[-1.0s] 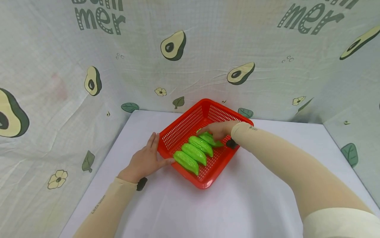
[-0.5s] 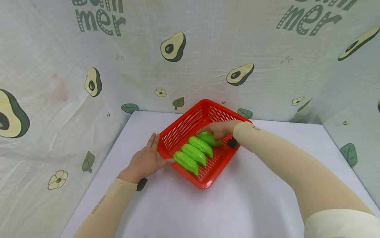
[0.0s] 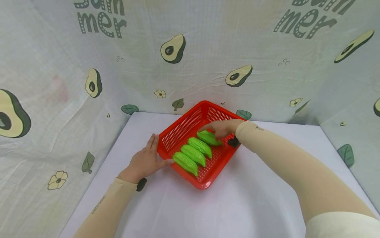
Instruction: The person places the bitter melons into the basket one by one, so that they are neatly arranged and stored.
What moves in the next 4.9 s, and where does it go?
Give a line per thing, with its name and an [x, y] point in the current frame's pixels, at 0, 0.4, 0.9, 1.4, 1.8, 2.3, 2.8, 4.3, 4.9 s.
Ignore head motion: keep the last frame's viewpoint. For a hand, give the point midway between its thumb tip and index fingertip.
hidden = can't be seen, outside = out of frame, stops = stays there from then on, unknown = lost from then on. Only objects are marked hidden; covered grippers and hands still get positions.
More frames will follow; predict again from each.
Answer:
green bitter melon: hidden hidden [288, 160] [288, 160] [288, 160] [288, 160] [289, 161] [287, 155] [280, 131]
right hand: [209, 136] [211, 128] [238, 127] [272, 143] [286, 151] [287, 158] [286, 160] [285, 156] [278, 133]

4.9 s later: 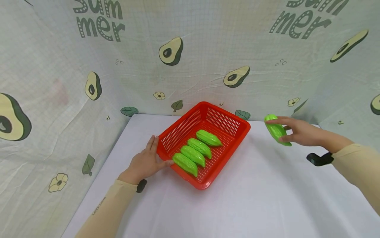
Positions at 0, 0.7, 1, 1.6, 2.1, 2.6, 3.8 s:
green bitter melon: [277, 130] [239, 117] [229, 119] [219, 122] [216, 130] [215, 131] [214, 134]
right hand: [276, 132] [238, 120] [227, 122] [217, 125] [215, 132] stops

